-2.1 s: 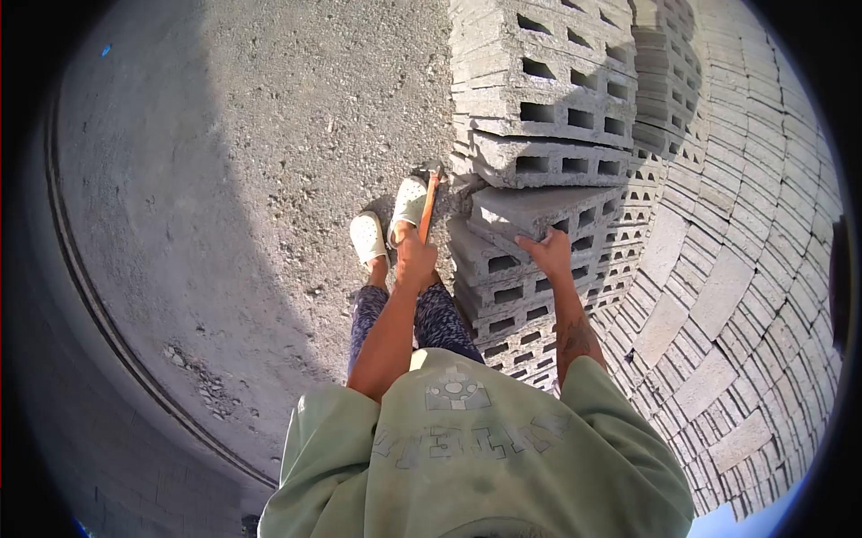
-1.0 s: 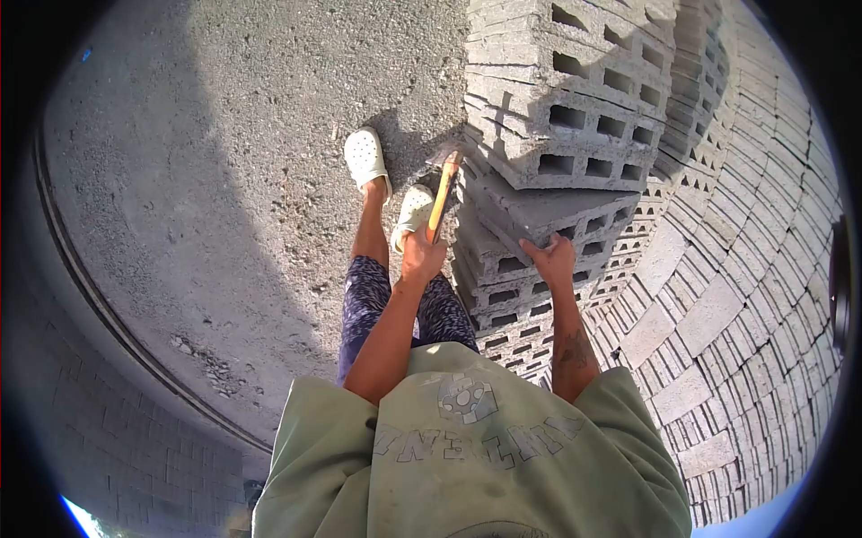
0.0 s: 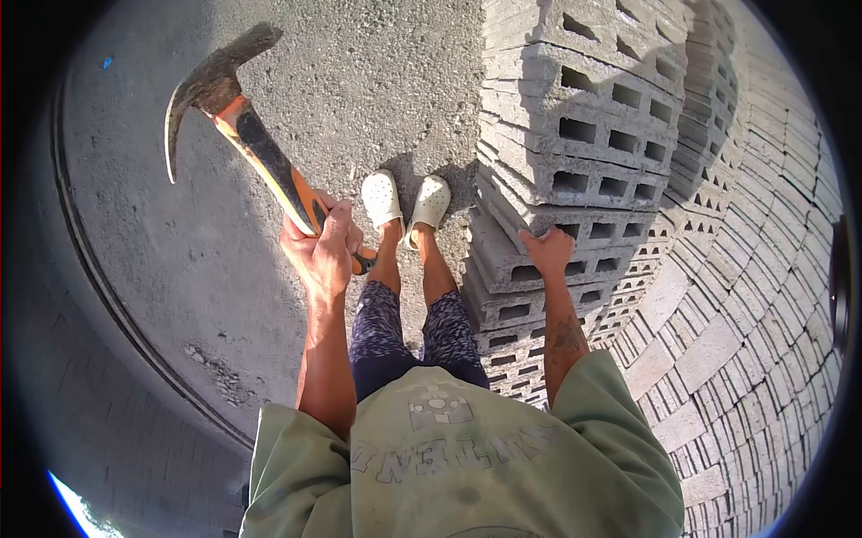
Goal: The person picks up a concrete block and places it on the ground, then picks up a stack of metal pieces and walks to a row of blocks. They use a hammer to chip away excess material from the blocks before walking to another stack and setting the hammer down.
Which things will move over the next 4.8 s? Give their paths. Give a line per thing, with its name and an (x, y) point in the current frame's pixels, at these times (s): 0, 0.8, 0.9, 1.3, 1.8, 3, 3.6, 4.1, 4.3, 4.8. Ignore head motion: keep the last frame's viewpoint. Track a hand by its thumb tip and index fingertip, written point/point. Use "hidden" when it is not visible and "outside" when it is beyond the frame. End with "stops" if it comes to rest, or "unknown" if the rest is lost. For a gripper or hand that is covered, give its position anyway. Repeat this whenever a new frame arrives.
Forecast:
orange-handled claw hammer: (259, 148) (399, 207) (469, 228) (424, 199) (384, 199) (403, 123) (320, 39) (388, 90) (391, 61) outside
hollow concrete block: (576, 225) (574, 237) (572, 238) (573, 234) (569, 208) (569, 208) (569, 208) (569, 208) hidden hidden
hollow concrete block: (595, 186) (595, 186) (595, 186) (595, 186) (595, 186) (611, 129) (595, 127) (589, 109) stops
hollow concrete block: (603, 137) (603, 137) (603, 137) (603, 137) (603, 137) (603, 137) (603, 137) (603, 137) (607, 92) (606, 96)
left hand: (346, 206)/(341, 207) (441, 251)/(436, 248) (455, 263)/(446, 258) (438, 253)/(434, 245) (401, 239)/(393, 236) (422, 171)/(411, 168) (391, 84)/(384, 83) (398, 128)/(390, 124) (403, 97)/(397, 96) (385, 4)/(374, 5)
right hand: (520, 231)/(543, 239) (551, 267)/(573, 278) (550, 267)/(573, 279) (536, 262)/(560, 272) (557, 196)/(576, 199) (547, 137)/(574, 139) (557, 159)/(584, 172) (559, 143)/(586, 157) (541, 73)/(573, 86) (560, 100)/(590, 120)

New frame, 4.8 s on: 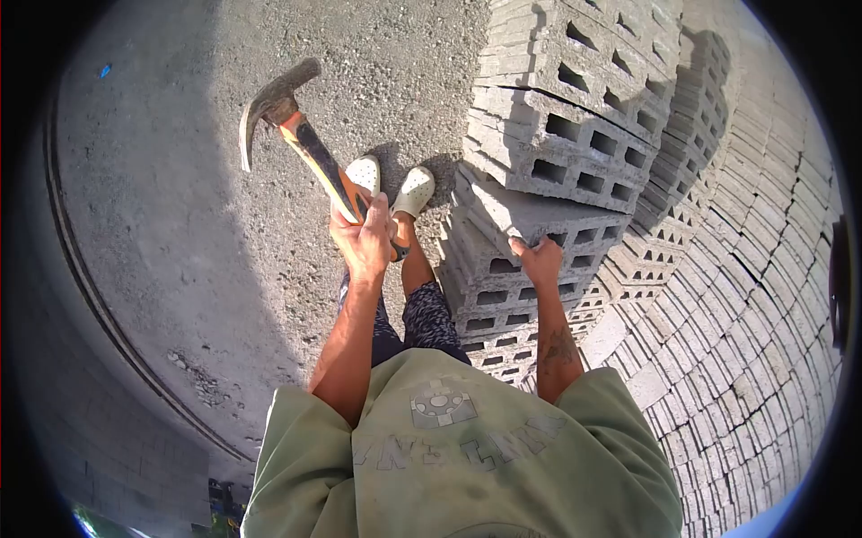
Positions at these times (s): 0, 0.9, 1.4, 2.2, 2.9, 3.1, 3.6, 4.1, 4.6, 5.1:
orange-handled claw hammer: (310, 151) (371, 117) (419, 103) (393, 110) (439, 114) (430, 155) (327, 122) (387, 131) (417, 74) (448, 98)
hollow concrete block: (572, 179) (568, 178) (576, 178) (569, 179) (567, 176) (568, 175) (552, 178) (545, 175) stops
left hand: (386, 199)/(378, 197) (387, 161)/(373, 159) (424, 155)/(412, 149) (396, 148)/(383, 147) (451, 147)/(439, 141) (434, 184)/(422, 175) (384, 161)/(376, 157) (409, 166)/(397, 162) (433, 112)/(423, 115) (442, 129)/(432, 129)
right hand: (511, 241)/(533, 254) (505, 166)/(529, 172) (502, 164)/(524, 180) (503, 168)/(523, 182) (503, 169)/(529, 181) (505, 166)/(527, 182) (536, 194)/(548, 197) (534, 180)/(549, 186) (531, 138)/(556, 154) (547, 152)/(572, 171)

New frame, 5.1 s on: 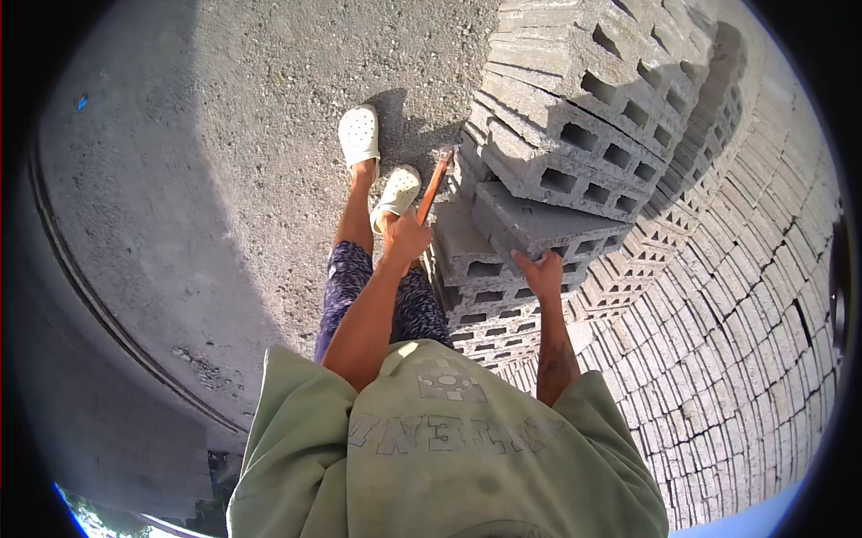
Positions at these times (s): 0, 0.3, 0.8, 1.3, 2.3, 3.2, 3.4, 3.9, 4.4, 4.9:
orange-handled claw hammer: (434, 188) (413, 167) (360, 126) (417, 157) (310, 146) (452, 145) (435, 127) (416, 120) (335, 20) (417, 45)
hollow concrete block: (550, 231) (502, 262) (502, 262) (502, 262) hidden hidden hidden hidden hidden hidden
hollow concrete block: (579, 188) (579, 188) (541, 224) (543, 223) (534, 224) (534, 224) (534, 224) hidden hidden hidden
hollow concrete block: (601, 148) (601, 148) (601, 148) (601, 148) (570, 185) (576, 186) (571, 185) (565, 185) (565, 185) hidden
hollow concrete block: hidden hidden (598, 147) (598, 147) (598, 147) (598, 147) (598, 147) (601, 145) (602, 145) (617, 130)
left hand: (426, 225)/(417, 220) (425, 200)/(417, 198) (387, 182)/(377, 177) (426, 202)/(414, 189) (342, 164)/(345, 168) (456, 202)/(449, 196) (441, 178)/(432, 172) (437, 185)/(428, 185) (422, 94)/(408, 91) (435, 101)/(415, 94)
right hand: (515, 255)/(536, 268) (518, 251)/(535, 244) (501, 232)/(518, 246) (507, 229)/(520, 234) (539, 195)/(552, 201) (544, 201)/(555, 205) (542, 197)/(554, 203) (541, 124)/(567, 136) (553, 147)/(573, 167) (570, 136)/(582, 152)

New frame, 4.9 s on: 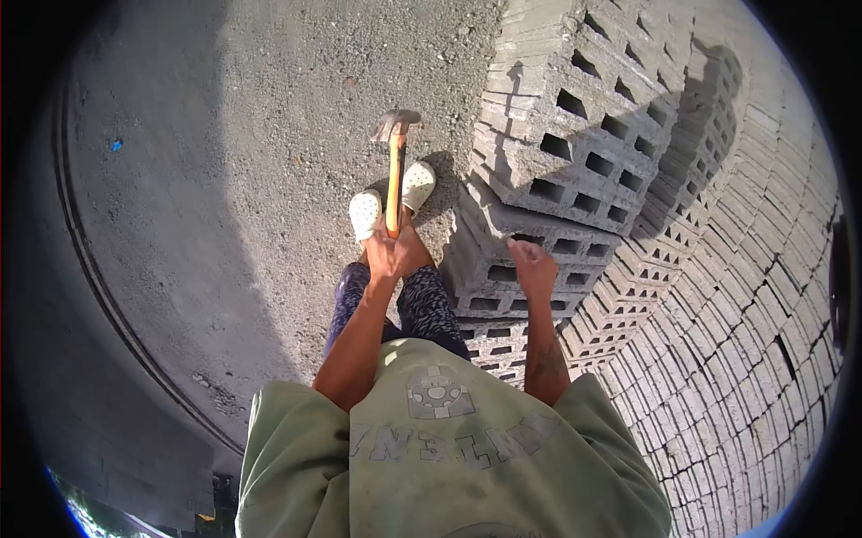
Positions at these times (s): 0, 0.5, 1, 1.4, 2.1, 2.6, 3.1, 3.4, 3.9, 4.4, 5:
orange-handled claw hammer: (396, 178) (394, 134) (444, 144) (673, 196) (362, 107) (400, 108) (418, 127) (443, 114) (465, 117) (574, 122) (432, 94)
left hand: (409, 227)/(396, 216) (414, 173)/(401, 168) (433, 175)/(424, 158) (645, 240)/(651, 241) (416, 148)/(407, 150) (434, 155)/(431, 153) (440, 167)/(436, 164) (439, 149)/(433, 147) (463, 142)/(451, 132) (545, 119)/(548, 110) (452, 132)/(448, 133)
right hand: (511, 244)/(527, 250) (505, 175)/(526, 187) (509, 179)/(527, 193) (522, 189)/(521, 191) (523, 211)/(539, 220) (523, 209)/(541, 220) (521, 209)/(539, 219) (519, 210)/(539, 224) (517, 134)/(535, 148) (525, 156)/(526, 159) (536, 160)/(554, 175)

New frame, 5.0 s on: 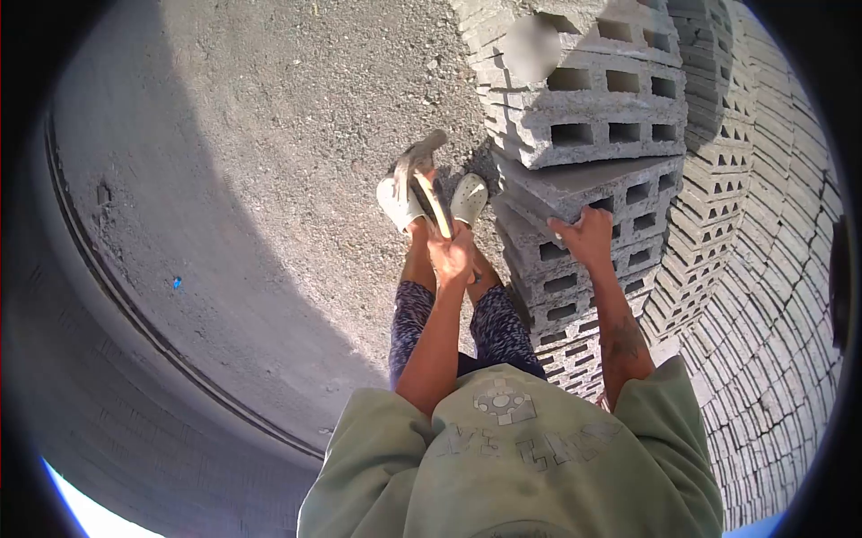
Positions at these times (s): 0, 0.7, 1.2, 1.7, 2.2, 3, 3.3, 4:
orange-handled claw hammer: (430, 199) (433, 200) (437, 176) (564, 87) (480, 78) (408, 152) (457, 48) (422, 81)
left hand: (465, 231)/(461, 233) (445, 232)/(440, 233) (442, 221)/(442, 223) (536, 122)/(528, 108) (455, 124)/(452, 117) (429, 191)/(425, 194) (450, 116)/(448, 115) (431, 121)/(430, 124)
right hand: (553, 224)/(576, 228) (555, 210)/(573, 211) (523, 147)/(547, 149) (527, 145)/(542, 152) (543, 163)/(546, 166) (565, 163)/(581, 154) (524, 88)/(545, 92) (541, 103)/(570, 109)

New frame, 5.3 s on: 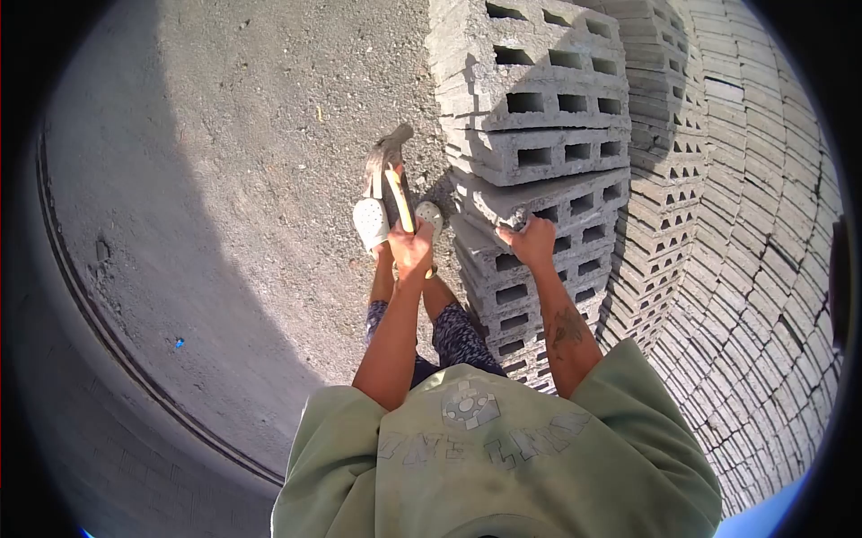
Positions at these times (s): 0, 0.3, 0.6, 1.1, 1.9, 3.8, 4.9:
orange-handled claw hammer: (397, 192) (387, 213) (370, 201) (340, 169) (357, 128) (428, 123) outside
hollow concrete block: (555, 104) (555, 104) (555, 104) (555, 104) (555, 104) (555, 90) (650, 67)
left hand: (426, 230)/(425, 234) (398, 244)/(395, 247) (394, 235)/(395, 240) (369, 209)/(369, 216) (381, 157)/(378, 170) (423, 150)/(418, 149) outside
right hand: (499, 233)/(524, 232) (498, 232)/(523, 232) (506, 220)/(523, 206) (500, 175)/(525, 181) (517, 118)/(535, 127) (503, 126)/(531, 133) (482, 64)/(484, 67)

